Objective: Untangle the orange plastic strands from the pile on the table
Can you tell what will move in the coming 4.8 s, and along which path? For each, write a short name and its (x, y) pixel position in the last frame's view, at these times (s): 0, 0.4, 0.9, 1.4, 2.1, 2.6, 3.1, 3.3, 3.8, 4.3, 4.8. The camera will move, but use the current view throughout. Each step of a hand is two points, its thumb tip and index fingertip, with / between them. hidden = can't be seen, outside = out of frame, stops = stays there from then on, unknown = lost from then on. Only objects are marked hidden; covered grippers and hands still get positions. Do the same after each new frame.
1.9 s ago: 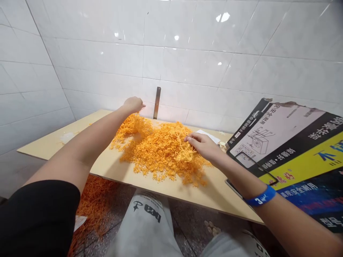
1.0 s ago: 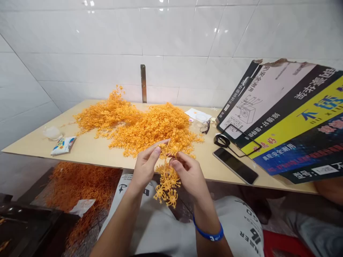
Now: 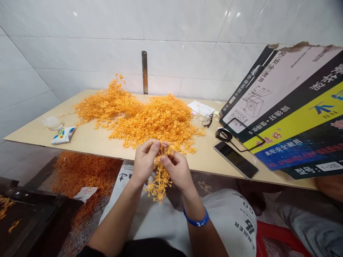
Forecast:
orange plastic sprig: (160, 177) (163, 177) (174, 172) (177, 178) (194, 163) (192, 153) (189, 164) (178, 177) (186, 180) (183, 163) (183, 165)
left hand: (160, 141)/(164, 148) (159, 141)/(163, 148) (160, 123)/(162, 113) (185, 141)/(184, 151) (161, 126)/(160, 120) (165, 138)/(168, 129) (168, 132)/(182, 126) (176, 137)/(187, 136) (160, 128)/(162, 135) (166, 126)/(163, 116) (183, 138)/(185, 133)
right hand: (161, 156)/(166, 165) (170, 153)/(169, 166) (178, 147)/(178, 160) (175, 154)/(179, 169) (194, 138)/(193, 154) (196, 144)/(196, 149) unknown

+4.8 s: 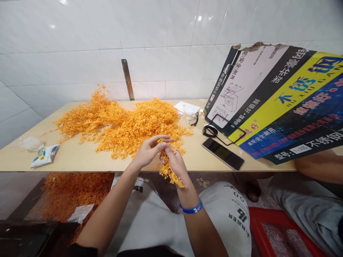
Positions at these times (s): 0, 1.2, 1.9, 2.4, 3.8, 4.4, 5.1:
orange plastic sprig: (170, 170) (169, 168) (169, 173) (169, 171) (171, 182) (157, 178) (159, 182)
left hand: (167, 143)/(170, 138) (161, 144)/(167, 137) (152, 147)/(158, 144) (157, 155)/(156, 152) (165, 176)/(172, 155) (154, 150)/(164, 146) (153, 150)/(157, 154)
right hand: (165, 143)/(163, 158) (168, 152)/(166, 146) (165, 149)/(168, 150) (169, 145)/(169, 148) (166, 147)/(163, 151) (147, 163)/(148, 158) (151, 165)/(149, 165)

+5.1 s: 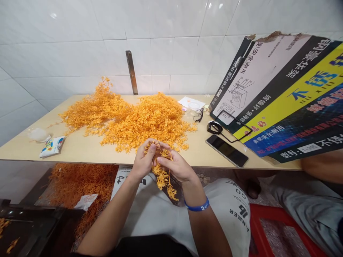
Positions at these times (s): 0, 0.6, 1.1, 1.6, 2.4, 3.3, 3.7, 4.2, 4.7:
orange plastic sprig: (163, 174) (168, 171) (176, 164) (187, 157) (195, 178) (199, 175) (199, 167) (190, 172) (184, 166)
left hand: (158, 144)/(162, 148) (141, 117)/(142, 124) (169, 119)/(167, 117) (164, 106)/(170, 108) (132, 144)/(168, 127) (164, 121)/(162, 113) (173, 130)/(175, 119) (187, 168)/(187, 147) (172, 148)/(177, 148)
right hand: (156, 158)/(154, 158) (159, 152)/(159, 162) (173, 143)/(164, 147) (185, 134)/(178, 148) (198, 159)/(199, 181) (209, 139)/(203, 153) (220, 138)/(216, 152) (206, 140)/(201, 156) (206, 140)/(196, 152)

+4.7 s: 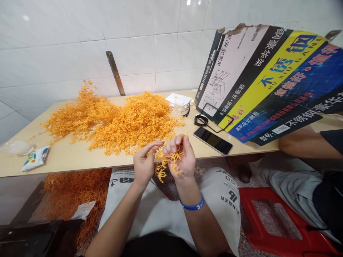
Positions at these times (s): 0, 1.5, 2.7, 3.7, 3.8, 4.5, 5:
orange plastic sprig: (168, 161) (179, 151) (179, 160) (189, 147) (186, 147) (192, 145) (181, 144)
left hand: (156, 145)/(162, 144) (173, 145)/(177, 139) (132, 121)/(142, 127) (172, 148)/(177, 135) (170, 144)/(175, 132) (166, 119)/(156, 108) (181, 146)/(183, 127)
right hand: (185, 133)/(177, 146) (202, 131)/(198, 143) (192, 130)/(190, 145) (201, 134)/(205, 143) (197, 135)/(201, 143) (205, 132)/(204, 138) (190, 132)/(189, 138)

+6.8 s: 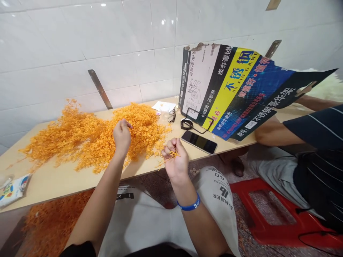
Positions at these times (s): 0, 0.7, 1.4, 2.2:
orange plastic sprig: (170, 155) (165, 152) (162, 156) (161, 148)
right hand: (176, 135)/(174, 145) (171, 134)/(168, 144) (170, 137)/(167, 145) (161, 139)/(157, 148)

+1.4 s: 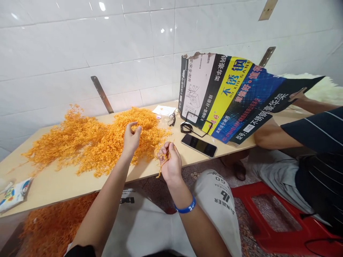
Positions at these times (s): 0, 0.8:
orange plastic sprig: (163, 159) (162, 152)
left hand: (141, 126)/(139, 124) (133, 131)/(140, 136)
right hand: (170, 141)/(167, 149) (161, 143)/(158, 152)

